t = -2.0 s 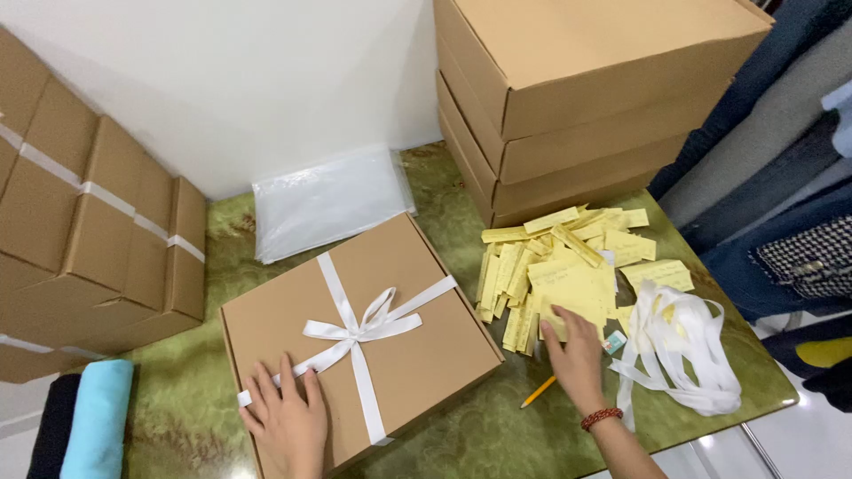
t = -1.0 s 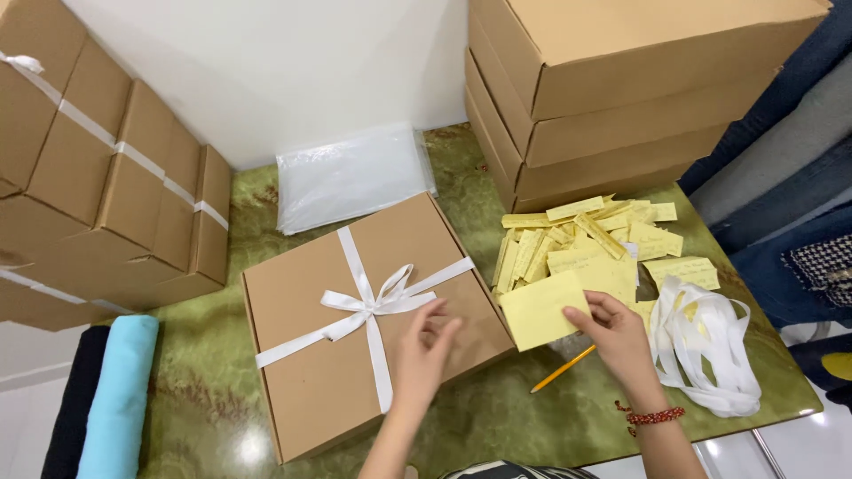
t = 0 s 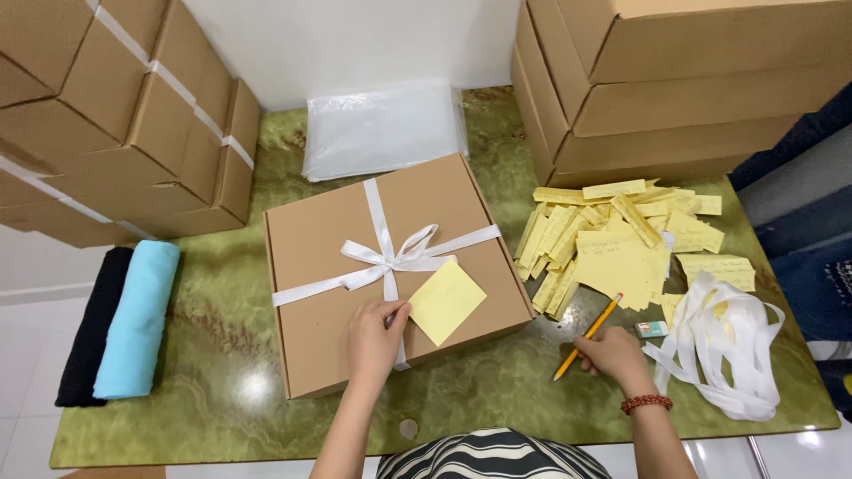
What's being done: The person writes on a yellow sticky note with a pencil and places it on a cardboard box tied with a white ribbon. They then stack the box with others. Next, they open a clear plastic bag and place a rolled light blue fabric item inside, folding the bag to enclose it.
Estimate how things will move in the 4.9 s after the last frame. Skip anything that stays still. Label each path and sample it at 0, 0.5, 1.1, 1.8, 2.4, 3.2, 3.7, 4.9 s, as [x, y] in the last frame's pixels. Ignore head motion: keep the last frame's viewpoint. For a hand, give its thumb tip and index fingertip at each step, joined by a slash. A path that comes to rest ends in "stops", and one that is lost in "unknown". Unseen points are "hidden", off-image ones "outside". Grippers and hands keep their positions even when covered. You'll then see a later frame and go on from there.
yellow-orange pencil: [588, 337] [547, 282] [473, 297] [471, 294] [473, 290] [477, 287] [505, 264] [484, 282]
left hand: [406, 309]/[408, 305] [394, 307]/[386, 285] [394, 308]/[370, 285] stops
right hand: [573, 344]/[580, 360] [495, 292]/[496, 287] [417, 318]/[414, 309] [419, 316]/[413, 311] [424, 312]/[417, 309] [430, 308]/[422, 305] [446, 272]/[443, 270] [433, 302]/[427, 298]

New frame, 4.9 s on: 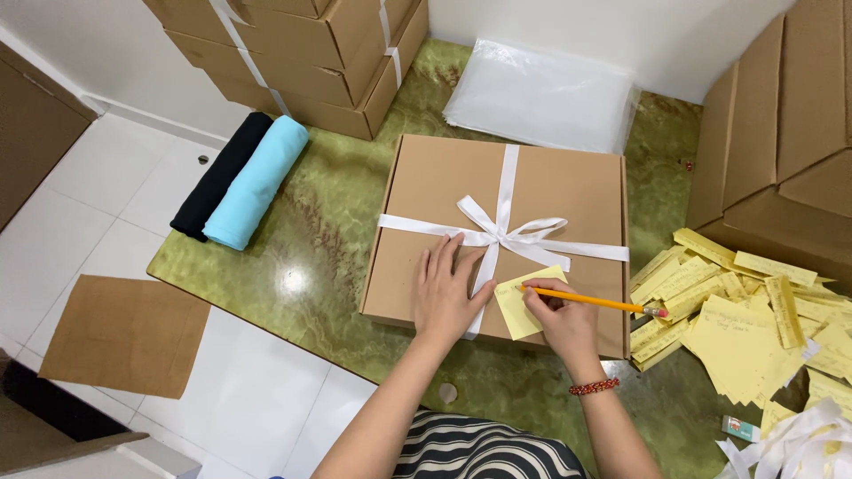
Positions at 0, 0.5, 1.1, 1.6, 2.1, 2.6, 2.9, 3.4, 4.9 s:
yellow-orange pencil: [594, 299] [595, 300] [597, 295] [601, 298] [604, 297] [603, 300] [609, 303] [608, 302] [621, 302]
right hand: [527, 293]/[524, 286] [528, 293]/[526, 286] [534, 293]/[532, 286] [536, 293]/[534, 287] [539, 291]/[537, 285] [536, 289]/[535, 283] [535, 279]/[538, 270] [539, 289]/[538, 280] [549, 284]/[549, 277]

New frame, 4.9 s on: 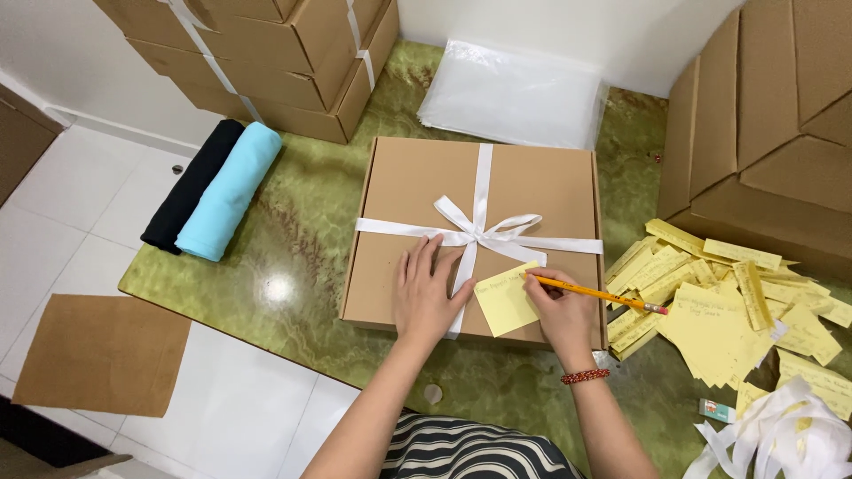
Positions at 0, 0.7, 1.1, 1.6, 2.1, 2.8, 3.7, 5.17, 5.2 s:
yellow-orange pencil: [598, 294] [599, 293] [604, 291] [618, 294] [560, 298] [562, 298] [588, 300] [574, 290] [574, 290]
right hand: [528, 280]/[528, 273] [534, 281]/[533, 274] [537, 278]/[537, 272] [543, 273]/[543, 265] [489, 299]/[491, 291] [494, 299]/[492, 294] [514, 287]/[515, 276] [508, 297]/[508, 292] [509, 298]/[508, 292]

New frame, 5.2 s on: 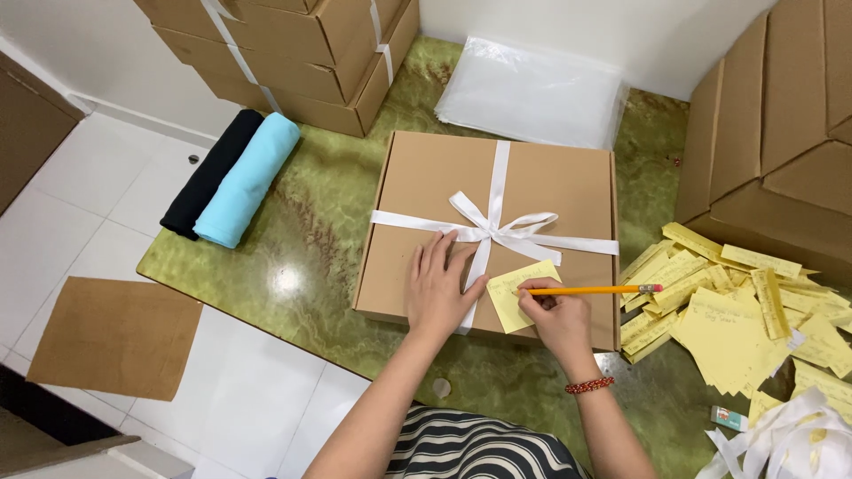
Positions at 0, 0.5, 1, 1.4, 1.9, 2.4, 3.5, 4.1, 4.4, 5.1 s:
yellow-orange pencil: [588, 290] [591, 291] [594, 290] [596, 292] [597, 291] [598, 292] [608, 294] [613, 291] stops
right hand: [521, 295]/[521, 290] [522, 291]/[522, 287] [526, 292]/[525, 287] [529, 290]/[528, 285] [531, 289]/[531, 284] [528, 288]/[529, 281] [539, 286]/[537, 279] [544, 288]/[544, 281] [547, 285]/[547, 278] [551, 285]/[551, 279]

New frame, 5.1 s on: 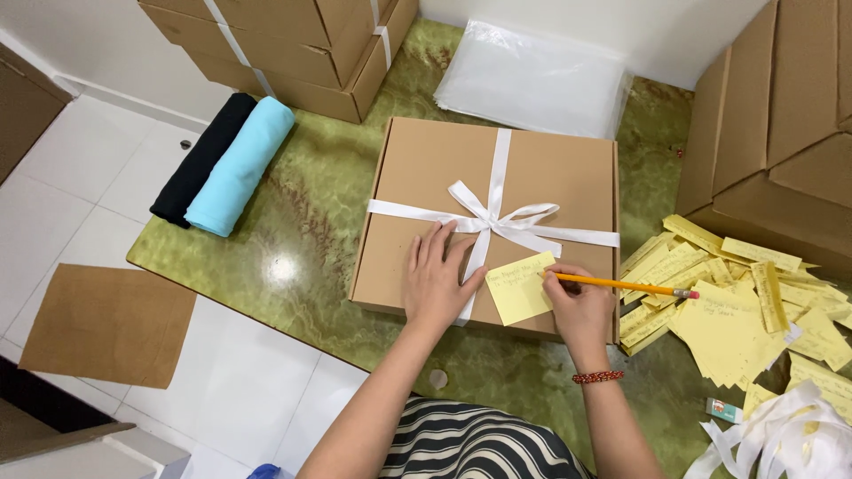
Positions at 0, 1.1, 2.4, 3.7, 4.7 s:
cardboard box with white ribbon bow: [489, 225] [489, 225] [489, 225] [491, 224] [498, 274]
yellow sticky note: [522, 287] [522, 287] [522, 287] [537, 275] [556, 224]
yellow-orange pencil: [622, 285] [624, 292] [700, 334] [718, 393] [718, 393]
left hand: [484, 270]/[471, 241] [483, 270]/[471, 241] [512, 298]/[489, 267] [423, 213]/[406, 191] [398, 252]/[370, 234]
right hand: [551, 277]/[551, 271] [551, 275]/[553, 268] [658, 329]/[660, 355] [578, 276]/[578, 269] [597, 234]/[595, 230]

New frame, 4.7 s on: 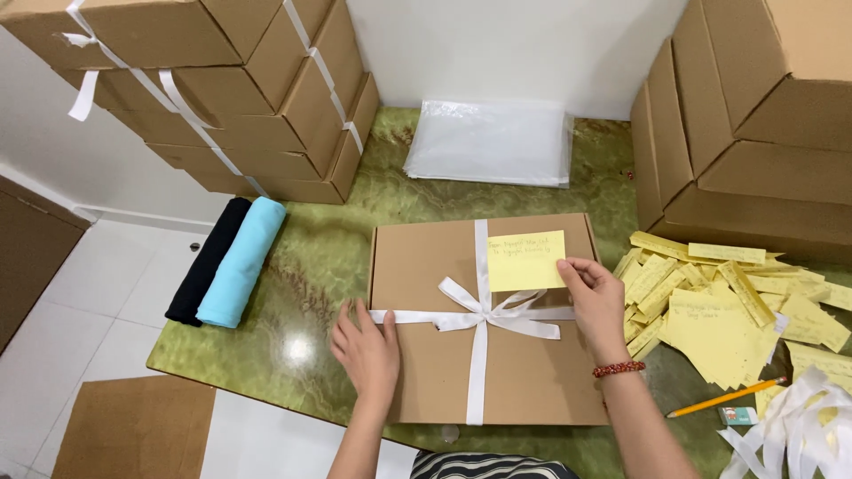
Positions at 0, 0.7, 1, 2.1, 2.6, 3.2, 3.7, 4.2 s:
cardboard box with white ribbon bow: [485, 317] [486, 316] [486, 316] [486, 316] [486, 316] [489, 318] [490, 322] [494, 266]
yellow sticky note: [526, 261] [524, 259] [520, 266] [512, 272] [511, 273] [511, 272] [513, 273] [523, 210]
left hand: [387, 314]/[359, 302] [481, 263]/[483, 262] [487, 266]/[483, 269] [480, 267]/[458, 263] [474, 261]/[458, 270] [379, 299]/[364, 276] [361, 339]/[377, 335] [324, 293]/[350, 290]
right hand: [559, 264]/[558, 260] [553, 266]/[555, 264] [548, 270]/[551, 268] [519, 272]/[521, 249] [510, 275]/[534, 248] [601, 334]/[625, 316] [615, 368]/[617, 357] [651, 320]/[645, 322]

